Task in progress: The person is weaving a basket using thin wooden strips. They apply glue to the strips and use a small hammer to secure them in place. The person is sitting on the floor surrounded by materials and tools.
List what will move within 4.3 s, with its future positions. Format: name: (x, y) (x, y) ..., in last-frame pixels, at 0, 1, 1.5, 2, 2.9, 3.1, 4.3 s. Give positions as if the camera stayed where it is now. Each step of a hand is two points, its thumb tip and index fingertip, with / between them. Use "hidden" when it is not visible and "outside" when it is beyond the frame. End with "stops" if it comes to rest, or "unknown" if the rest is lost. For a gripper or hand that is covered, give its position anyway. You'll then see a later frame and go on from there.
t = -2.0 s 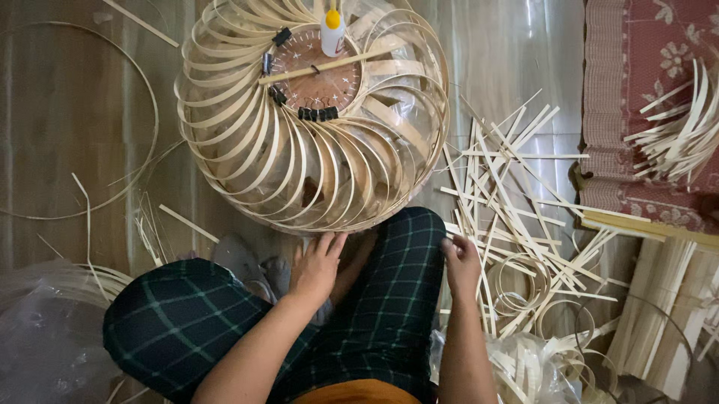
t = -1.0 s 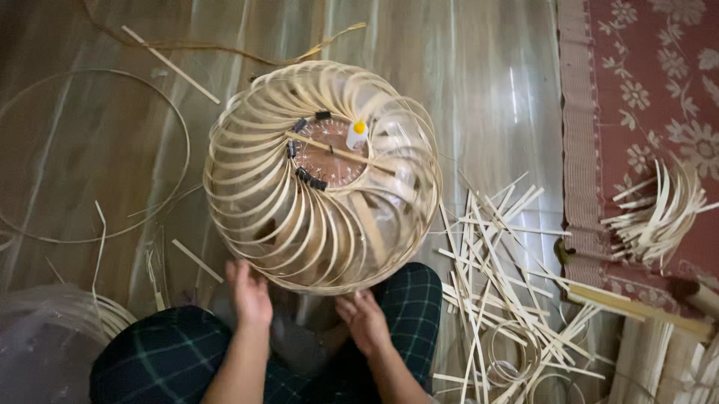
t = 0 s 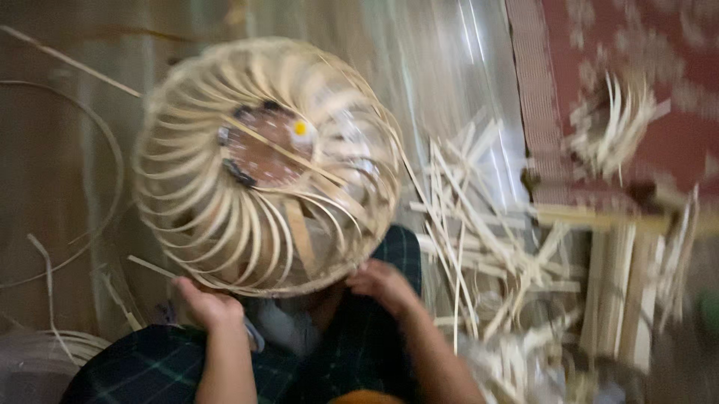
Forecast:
pair of thin bamboo strips: hidden hidden (454, 232) (456, 281) (320, 284) (315, 281) (323, 247)
right hand: (362, 266)/(353, 265) (447, 263)/(453, 255) (460, 259)/(463, 259) (450, 308)/(445, 306) (361, 326)/(355, 319) (348, 304)/(342, 301) (326, 250)/(328, 238)

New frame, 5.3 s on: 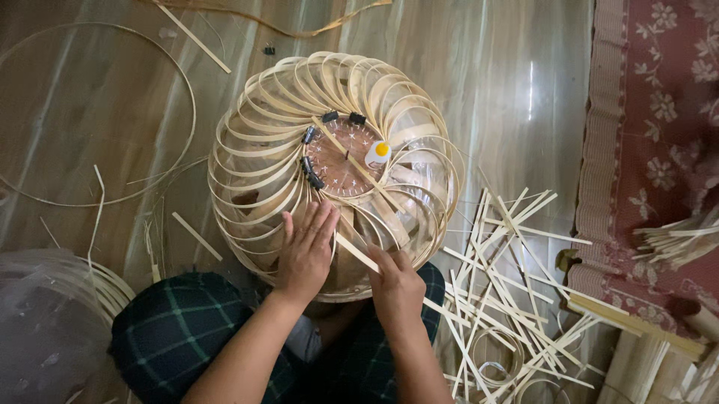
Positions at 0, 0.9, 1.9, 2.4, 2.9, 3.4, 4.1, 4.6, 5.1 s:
white glue bottle with yellow cap: (377, 154) (377, 154) (377, 154) (377, 154) (377, 154) (377, 154) (377, 154) (377, 154) (395, 149)
pair of thin bamboo strips: (388, 275) (396, 242) (377, 223) (377, 225) (381, 219) (375, 242) (382, 231) stops
left hand: (327, 237)/(334, 209) (330, 238)/(335, 208) (329, 235)/(334, 204) (329, 233)/(337, 203) (329, 232)/(342, 207) (324, 229)/(336, 199) (333, 237)/(345, 207) stops
right hand: (375, 269)/(371, 246) (397, 246)/(397, 231) (364, 225)/(359, 213) (363, 225)/(360, 212) (364, 224)/(361, 215) (356, 220)/(358, 215) (374, 225)/(374, 220) (370, 219)/(376, 215) (385, 149)/(398, 139)

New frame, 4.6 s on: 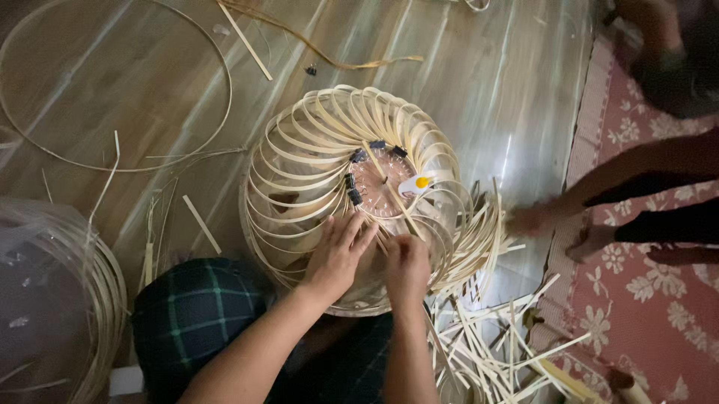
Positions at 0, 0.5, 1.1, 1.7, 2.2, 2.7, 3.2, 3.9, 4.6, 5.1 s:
white glue bottle with yellow cap: (415, 184) (423, 185) (411, 234) (404, 219) (408, 218) (403, 217) (408, 219) (404, 217) (436, 216) (422, 168)
right hand: (393, 240)/(398, 238) (412, 183)/(427, 178) (404, 241)/(418, 229) (396, 217)/(411, 212) (400, 217)/(415, 213) (394, 214)/(409, 209) (398, 218)/(414, 214) (395, 215)/(410, 212) (443, 214)/(441, 212) (413, 173)/(422, 168)

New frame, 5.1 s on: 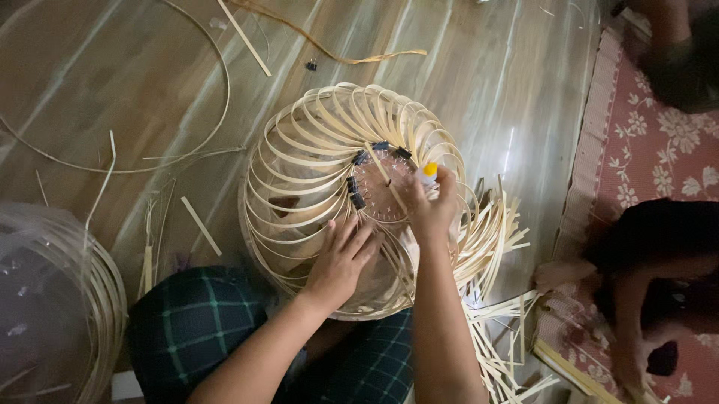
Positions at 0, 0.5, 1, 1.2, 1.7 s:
right hand: (415, 182)/(425, 176) (400, 233)/(404, 229) (389, 242)/(391, 242) stops

